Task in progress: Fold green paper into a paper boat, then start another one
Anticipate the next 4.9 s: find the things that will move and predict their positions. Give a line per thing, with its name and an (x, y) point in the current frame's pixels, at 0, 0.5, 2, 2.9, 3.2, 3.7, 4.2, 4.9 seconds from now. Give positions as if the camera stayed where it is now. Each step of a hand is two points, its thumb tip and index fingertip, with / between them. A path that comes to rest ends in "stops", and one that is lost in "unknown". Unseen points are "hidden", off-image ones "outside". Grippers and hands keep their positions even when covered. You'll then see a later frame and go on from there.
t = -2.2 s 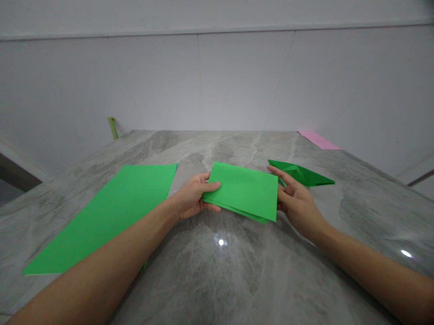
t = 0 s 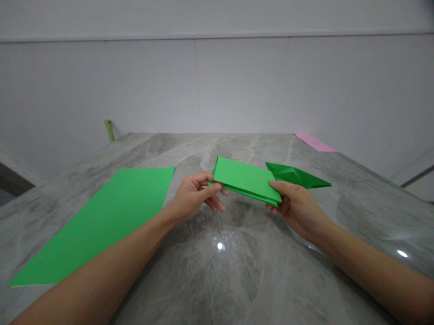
folded green paper rectangle: (245, 180) (239, 176) (241, 190) (241, 194) (232, 172) (256, 174) (258, 173) (253, 192)
left hand: (224, 186)/(221, 187) (213, 177)/(207, 164) (201, 167)/(197, 177) (198, 168)/(192, 179) (182, 163)/(181, 175) (198, 169)/(199, 182) (202, 168)/(203, 181) (249, 210)/(235, 234)
right hand: (267, 182)/(270, 192) (267, 184)/(270, 191) (275, 178)/(278, 191) (278, 177)/(283, 192) (267, 187)/(265, 198) (226, 239)/(230, 245) (228, 228)/(237, 245) (244, 212)/(254, 230)

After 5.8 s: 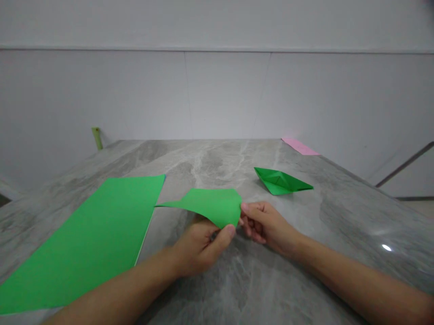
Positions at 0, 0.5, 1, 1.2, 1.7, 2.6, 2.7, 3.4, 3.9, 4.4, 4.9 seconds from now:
folded green paper rectangle: (210, 204) (225, 198) (241, 213) (235, 218) (234, 225) (231, 235) (230, 236) (228, 235) (227, 235) (230, 238) (225, 243)
left hand: (234, 230)/(243, 244) (238, 249)/(254, 236) (233, 273)/(236, 257) (206, 193)/(221, 214) (221, 202)/(215, 217) (214, 192)/(212, 204) (212, 191)/(209, 206) (211, 189)/(208, 206) (212, 189)/(206, 205) (213, 192)/(210, 205) (209, 190)/(199, 206)
right hand: (241, 204)/(243, 230) (255, 186)/(257, 198) (265, 177)/(268, 188) (261, 180)/(266, 195) (258, 186)/(269, 202) (256, 186)/(258, 192) (255, 186)/(257, 192) (253, 188)/(261, 202) (254, 188)/(262, 203) (253, 190)/(257, 202) (250, 195)/(254, 212)

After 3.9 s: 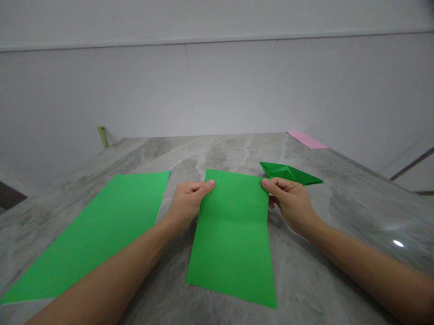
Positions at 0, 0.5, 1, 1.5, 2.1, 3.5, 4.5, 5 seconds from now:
folded green paper rectangle: (234, 229) (236, 232) (232, 237) (231, 237) (222, 216) (225, 197) (228, 205) (228, 203)
left hand: (217, 183)/(212, 200) (218, 187)/(216, 200) (214, 185)/(205, 201) (212, 184)/(204, 200) (196, 174)/(193, 190) (211, 182)/(213, 189) (216, 186)/(214, 198) (216, 186)/(213, 196)
right hand: (261, 182)/(269, 197) (260, 185)/(263, 196) (256, 189)/(261, 207) (249, 204)/(253, 219) (246, 209)/(262, 228) (248, 199)/(259, 215) unknown

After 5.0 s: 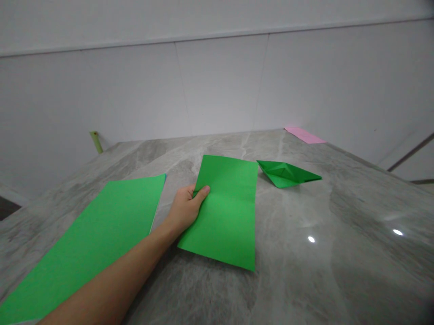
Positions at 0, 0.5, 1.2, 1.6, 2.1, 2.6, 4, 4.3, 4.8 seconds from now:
folded green paper rectangle: (224, 207) (223, 200) (241, 218) (239, 216) (247, 195) (231, 192) (242, 200) stops
left hand: (211, 189)/(210, 200) (209, 185)/(207, 198) (221, 201)/(216, 215) (220, 204)/(221, 206) (196, 177)/(222, 189) (204, 179)/(217, 186) (223, 203)/(228, 207) (224, 206)/(228, 209) (227, 206)/(230, 210)

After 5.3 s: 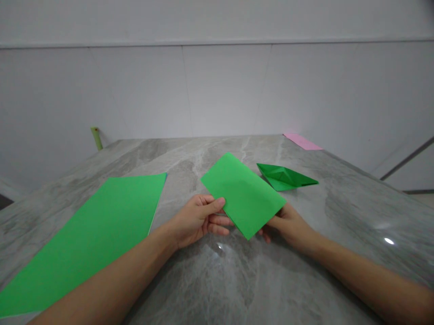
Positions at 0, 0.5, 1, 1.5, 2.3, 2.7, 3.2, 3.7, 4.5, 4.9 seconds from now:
folded green paper rectangle: (242, 195) (239, 192) (242, 206) (239, 218) (241, 218) (240, 218) (238, 216) stops
left hand: (227, 203)/(231, 211) (231, 200)/(229, 209) (236, 210)/(235, 220) (217, 212)/(223, 199) (216, 241)/(224, 223) (216, 243)/(222, 215) (217, 243)/(224, 219) (216, 236)/(222, 209) (216, 237)/(219, 215) (217, 236)/(220, 215)
right hand: (253, 217)/(253, 220) (257, 223)/(255, 228) (257, 204)/(256, 174) (244, 232)/(241, 209) (243, 229)/(230, 207) (240, 227)/(229, 205) (238, 230)/(231, 208) (238, 233)/(229, 208) stops

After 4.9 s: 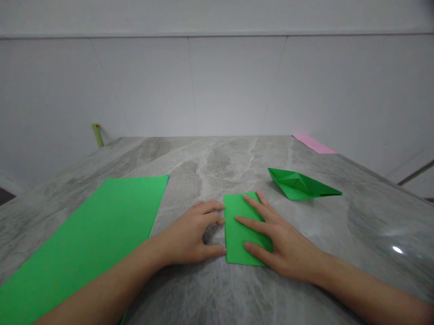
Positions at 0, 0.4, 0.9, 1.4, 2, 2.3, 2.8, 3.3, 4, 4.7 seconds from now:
left hand: (225, 254)/(228, 227) (224, 252)/(227, 228) (219, 233)/(221, 202) (221, 231)/(220, 208) (222, 232)/(224, 212) (221, 232)/(221, 212) (220, 233)/(223, 213) (221, 233)/(223, 214) (220, 235)/(222, 215) (218, 239)/(221, 215)

